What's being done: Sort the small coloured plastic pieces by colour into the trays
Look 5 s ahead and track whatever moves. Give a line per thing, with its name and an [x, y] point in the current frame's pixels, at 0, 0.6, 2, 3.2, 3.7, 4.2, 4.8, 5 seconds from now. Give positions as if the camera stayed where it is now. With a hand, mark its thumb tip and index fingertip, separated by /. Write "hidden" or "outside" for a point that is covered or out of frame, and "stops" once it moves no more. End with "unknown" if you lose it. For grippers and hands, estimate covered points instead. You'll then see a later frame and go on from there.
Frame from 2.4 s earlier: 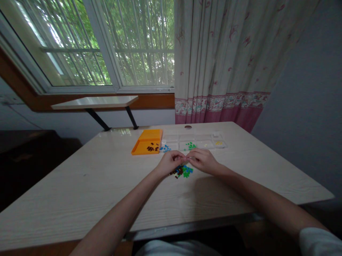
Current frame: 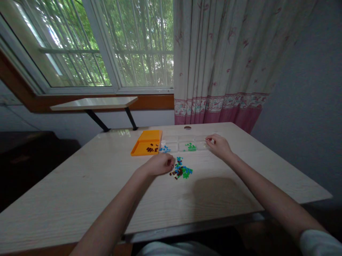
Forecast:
small brown plastic piece: hidden hidden [184, 154] [174, 145] [156, 146] hidden hidden hidden
left hand: [171, 167]/[172, 168] [178, 162]/[177, 164] [186, 158]/[185, 155] [173, 147]/[173, 145] [153, 145]/[152, 146] [177, 159]/[179, 160] [184, 163]/[184, 162] [183, 163]/[184, 163]
right hand: [207, 141]/[206, 140] [203, 145]/[200, 144] [189, 157]/[185, 154] [189, 168]/[187, 167] [189, 165]/[188, 166] [189, 167]/[186, 166] [186, 163]/[185, 162] [185, 163]/[186, 162]

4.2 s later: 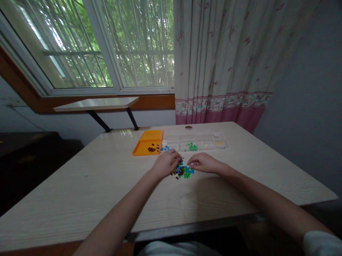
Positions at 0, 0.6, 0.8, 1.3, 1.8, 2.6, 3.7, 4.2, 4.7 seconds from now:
small cream plastic piece: [188, 166] [186, 162] [186, 162] [186, 159] [186, 158] [197, 148] [206, 141] hidden hidden
left hand: [179, 159]/[181, 160] [186, 163]/[186, 162] [185, 163]/[185, 163] [184, 160]/[185, 160] [184, 159]/[184, 159] [179, 166]/[183, 164] [176, 163]/[181, 163] [183, 160]/[179, 159] [185, 161]/[184, 159]
right hand: [191, 167]/[187, 166] [187, 163]/[187, 162] [187, 163]/[187, 162] [187, 162]/[187, 160] [188, 161]/[188, 159] [199, 150]/[198, 148] [207, 143]/[206, 141] [188, 161]/[185, 158] [188, 160]/[188, 160]

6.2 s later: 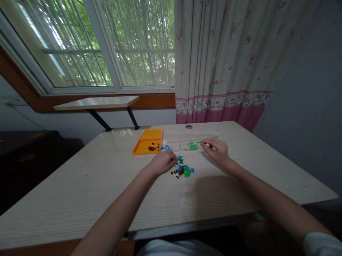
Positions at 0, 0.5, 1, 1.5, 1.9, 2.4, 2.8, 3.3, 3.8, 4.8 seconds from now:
small brown plastic piece: hidden hidden hidden hidden [185, 157] [185, 157] [177, 146] [177, 147] [160, 140] hidden
left hand: [176, 161]/[176, 162] [176, 161]/[177, 162] [176, 158]/[177, 160] [183, 160]/[183, 160] [184, 160]/[185, 159] [184, 158]/[184, 159] [176, 149]/[176, 149] [176, 149]/[176, 149] [160, 143]/[160, 143] [183, 158]/[184, 156]
right hand: [203, 144]/[201, 144] [201, 144]/[199, 143] [198, 145]/[196, 144] [187, 161]/[186, 160] [188, 158]/[187, 159] [188, 159]/[187, 158] [189, 161]/[184, 157] [189, 162]/[189, 162] [190, 162]/[191, 162] [189, 155]/[189, 158]

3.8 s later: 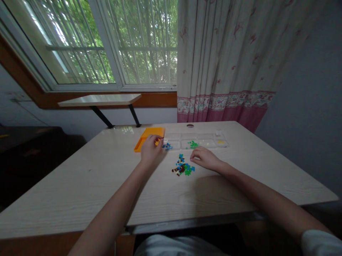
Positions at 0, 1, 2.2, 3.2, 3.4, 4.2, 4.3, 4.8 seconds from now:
small blue plastic piece: hidden [187, 155] [178, 144] [163, 143] [164, 143] hidden hidden hidden
bright blue plastic piece: [193, 169] [193, 169] [193, 168] [193, 166] [192, 164] [190, 158] stops
left hand: [162, 140]/[162, 140] [185, 156]/[186, 154] [177, 146]/[177, 146] [162, 142]/[161, 143] [163, 143]/[162, 144] [188, 160]/[189, 157] [188, 160]/[189, 158] [186, 157]/[187, 156]
right hand: [191, 160]/[192, 160] [190, 153]/[190, 156] [195, 173]/[194, 167] [193, 167]/[194, 167] [193, 164]/[194, 165] [191, 157]/[193, 160] stops

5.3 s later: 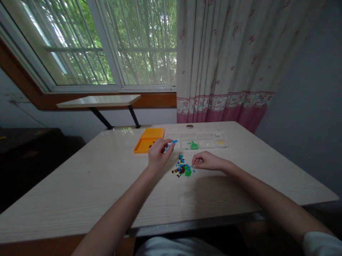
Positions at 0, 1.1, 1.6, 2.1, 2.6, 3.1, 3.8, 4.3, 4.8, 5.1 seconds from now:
bright blue plastic piece: [175, 142] [165, 143] hidden hidden hidden hidden hidden hidden hidden hidden
small green plastic piece: hidden hidden [190, 158] [188, 161] [188, 160] [187, 159] [195, 150] [201, 143] [201, 144] [198, 142]
left hand: [173, 144]/[172, 143] [164, 143]/[163, 143] [184, 157]/[184, 159] [189, 162]/[188, 163] [187, 161]/[188, 163] [187, 160]/[187, 164] [177, 158]/[175, 162] [175, 175]/[171, 173] [175, 174]/[172, 173] [171, 173]/[171, 172]
right hand: [194, 168]/[193, 167] [194, 166]/[194, 166] [193, 160]/[192, 160] [190, 161]/[189, 161] [190, 162]/[189, 160] [190, 160]/[189, 159] [197, 151]/[196, 151] [203, 145]/[202, 145] [204, 145]/[202, 145] [200, 144]/[199, 143]

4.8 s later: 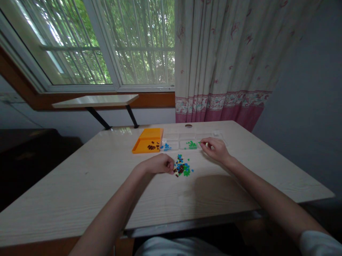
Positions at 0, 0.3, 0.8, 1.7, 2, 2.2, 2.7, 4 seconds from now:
small yellow plastic piece: hidden hidden hidden [184, 159] [185, 159] [189, 157] [197, 146] [205, 139]
left hand: [174, 174]/[171, 173] [169, 173]/[170, 172] [169, 173]/[171, 173] [185, 161]/[184, 161] [186, 161]/[184, 161] [180, 161]/[179, 163] [175, 168]/[170, 169] [171, 168]/[172, 169]
right hand: [202, 145]/[201, 144] [198, 143]/[198, 142] [196, 149]/[194, 148] [186, 161]/[185, 160] [187, 161]/[185, 160] [191, 157]/[189, 157] [199, 148]/[197, 148] [207, 140]/[205, 140]

